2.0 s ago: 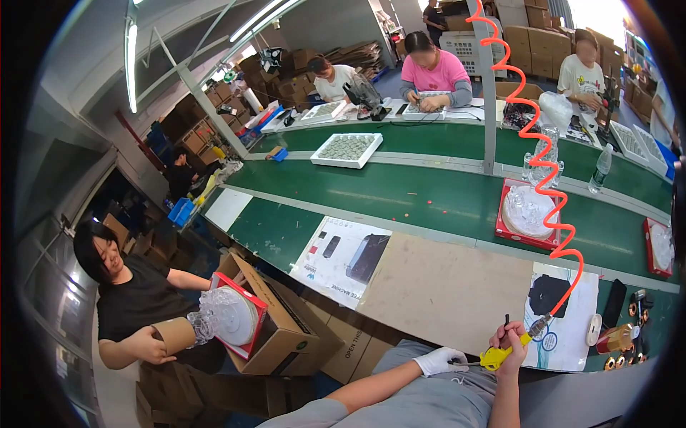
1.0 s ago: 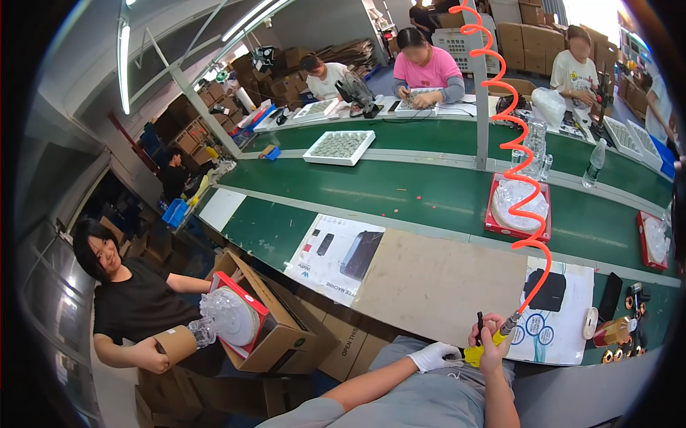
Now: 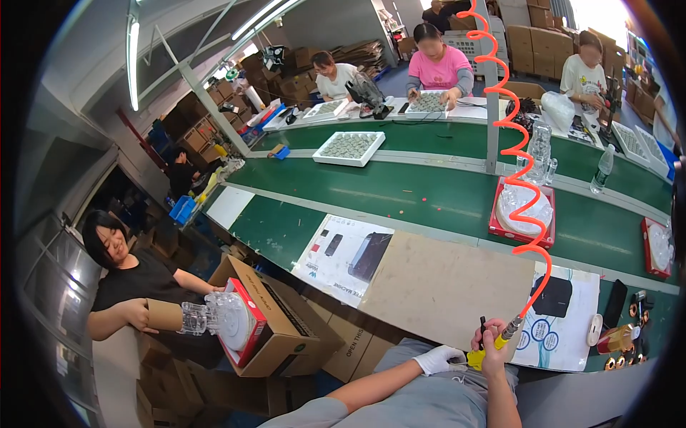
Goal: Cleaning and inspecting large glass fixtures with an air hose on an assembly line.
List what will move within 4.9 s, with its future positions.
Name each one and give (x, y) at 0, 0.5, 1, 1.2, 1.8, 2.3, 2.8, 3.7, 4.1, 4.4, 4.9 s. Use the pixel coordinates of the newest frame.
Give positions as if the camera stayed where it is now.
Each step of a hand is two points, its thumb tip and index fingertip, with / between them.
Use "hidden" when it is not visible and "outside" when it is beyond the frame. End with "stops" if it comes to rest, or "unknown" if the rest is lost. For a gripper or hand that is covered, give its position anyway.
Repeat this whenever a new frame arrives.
yellow air blow gun with orange coiled hose: (479, 357) (483, 356) (483, 358) (481, 359) (482, 359) (490, 356) (429, 307) (412, 284) (414, 279) (419, 280) (406, 277)
glass fixture on red square base: (525, 199) (525, 199) (525, 199) (525, 199) (525, 199) (525, 199) (525, 199) (525, 199) (503, 192) (504, 232) (486, 301)
left hand: (463, 371)/(461, 363) (464, 371)/(462, 364) (465, 370)/(463, 365) (464, 371)/(462, 365) (464, 370)/(463, 364) (454, 376)/(460, 356) (428, 324)/(420, 325) (411, 296)/(401, 302) (411, 292)/(402, 296) (412, 294)/(405, 297) (404, 290)/(399, 288)
right hand: (486, 330)/(488, 325) (496, 327)/(497, 323) (495, 328)/(495, 325) (492, 330)/(493, 326) (494, 329)/(494, 327) (509, 328)/(501, 326) (474, 337)/(478, 323) (520, 140)/(538, 117) (514, 150)/(535, 127) (526, 179)/(553, 140) (496, 296)/(539, 244)

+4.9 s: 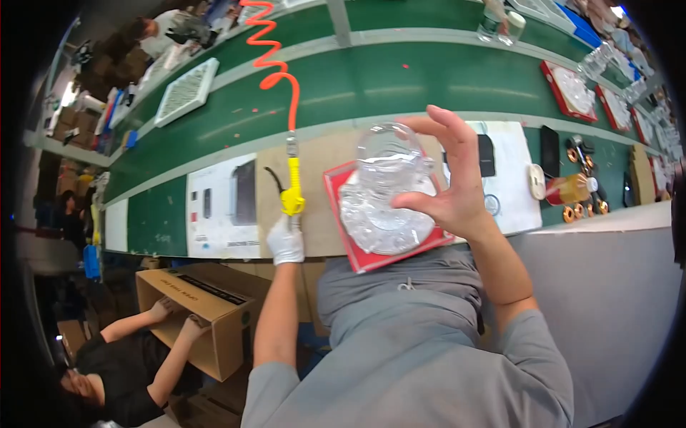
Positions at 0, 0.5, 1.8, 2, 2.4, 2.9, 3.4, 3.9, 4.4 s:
right hand: (396, 196)/(434, 107) (446, 244)/(451, 229) (449, 242)/(449, 239) (451, 247)/(446, 244) (448, 244)/(448, 240) (459, 237)/(460, 232) (495, 279)/(497, 270) (452, 254)/(455, 248) (459, 250)/(461, 247)

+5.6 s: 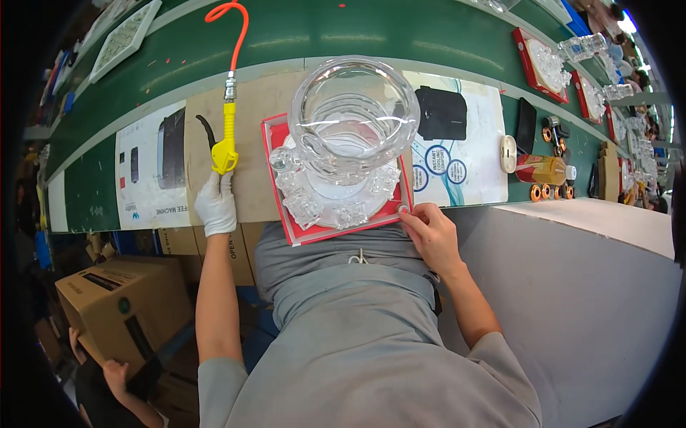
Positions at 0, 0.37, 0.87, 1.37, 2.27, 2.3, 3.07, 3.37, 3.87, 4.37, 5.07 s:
yellow air blow gun with orange coiled hose: (225, 153) (222, 156) (222, 155) (208, 158) (508, 248) (503, 232) (406, 156) (409, 158) (407, 157) (405, 155) (432, 221)
glass fixture on red square base: (341, 160) (337, 166) (328, 167) (319, 163) (356, 172) (356, 172) (348, 209) (340, 186) (305, 175) (313, 185) (325, 158)
left hand: (228, 172)/(222, 167) (227, 173)/(222, 168) (227, 173)/(220, 168) (213, 178)/(213, 174) (379, 289)/(383, 283) (373, 282)/(380, 278) (404, 154)/(406, 138) (395, 114)/(326, 49) (421, 146)/(361, 70) (415, 151)/(389, 140) (284, 210)/(266, 193)
right hand: (405, 226)/(403, 213) (403, 222)/(405, 214) (402, 196)/(410, 199) (405, 202)/(411, 203) (552, 179)/(503, 154) (531, 166)/(492, 146) (358, 137)/(365, 115) (358, 137)/(367, 117) (365, 134)/(369, 120) (361, 112)/(365, 100) (443, 179)/(440, 172)

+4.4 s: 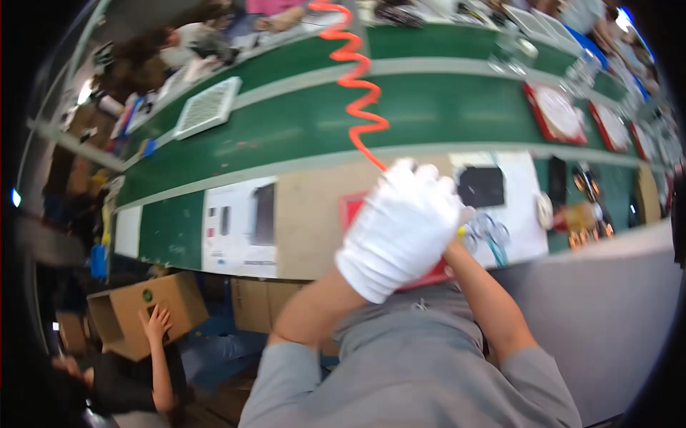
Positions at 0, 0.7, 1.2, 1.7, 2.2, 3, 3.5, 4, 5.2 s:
yellow air blow gun with orange coiled hose: (462, 229) (478, 275) (453, 293) (453, 302) (483, 235) (498, 221) (487, 246) (455, 260) (440, 265)
glass fixture on red square base: (397, 241) (400, 232) (396, 230) (398, 244) (399, 246) (384, 233) (219, 215) (204, 217) (204, 217)
left hand: (458, 220)/(442, 213) (363, 271)/(350, 256) (360, 268)/(351, 250) (357, 275)/(349, 258) (358, 287)/(349, 264) (377, 287)/(364, 284) (224, 265)/(224, 264) (273, 265)/(267, 265) (286, 276)/(278, 259)
right hand: (428, 195)/(431, 186) (485, 243)/(483, 238) (456, 262)/(460, 263) (459, 271)/(461, 275) (500, 199)/(498, 204) (530, 192)/(522, 193) (520, 217)/(513, 217) (473, 226)/(469, 227) (444, 229)/(433, 228)

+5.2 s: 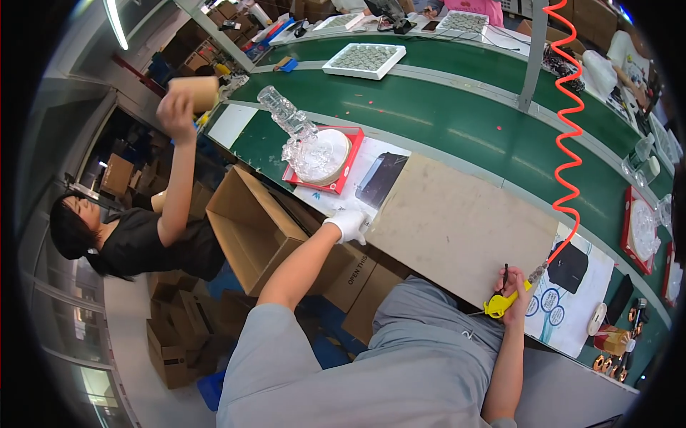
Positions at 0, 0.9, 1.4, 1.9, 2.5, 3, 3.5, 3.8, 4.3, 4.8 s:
yellow air blow gun with orange coiled hose: (498, 305) (501, 310) (499, 316) (491, 308) (500, 327) (488, 322) (492, 325) (491, 326) (520, 356) (536, 394)
left hand: (362, 242)/(362, 224) (361, 242)/(359, 224) (399, 222)/(393, 224) (487, 248)/(490, 261) (479, 240)/(487, 253) (481, 245)/(491, 260) (473, 237)/(487, 256) (468, 237)/(485, 258) (426, 215)/(438, 229) (405, 219)/(396, 199)
right hand: (520, 275)/(511, 269) (521, 280)/(512, 277) (511, 285)/(506, 283) (469, 296)/(473, 292) (487, 308)/(489, 309) (466, 307)/(470, 302) (470, 309)/(474, 309) (470, 311)/(474, 311) (525, 338)/(522, 342) (529, 390)/(538, 383)

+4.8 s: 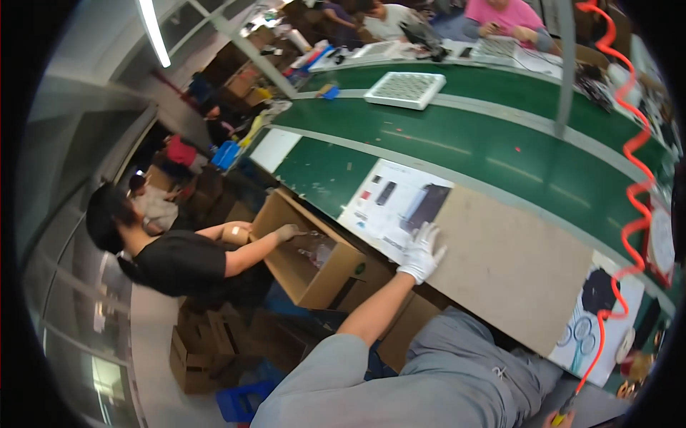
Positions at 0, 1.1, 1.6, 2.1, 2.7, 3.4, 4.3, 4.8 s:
yellow air blow gun with orange coiled hose: (561, 419) (577, 366) (527, 338) (503, 339) (485, 271) (495, 260) (492, 261) (485, 244)
glass fixture on red square base: (661, 238) (661, 238) (661, 238) (661, 238) (661, 238) (666, 227) (668, 211) (581, 294)
left hand: (444, 246)/(436, 227) (447, 248)/(436, 222) (447, 255)/(439, 229) (437, 248)/(435, 231) (490, 286)/(477, 271) (490, 271)/(478, 259) (496, 270)/(481, 261) (487, 255)/(475, 239)
right hand: (554, 416)/(564, 409) (569, 346)/(574, 335) (538, 311)/(537, 306) (511, 313)/(507, 297) (551, 295)/(555, 281) unknown

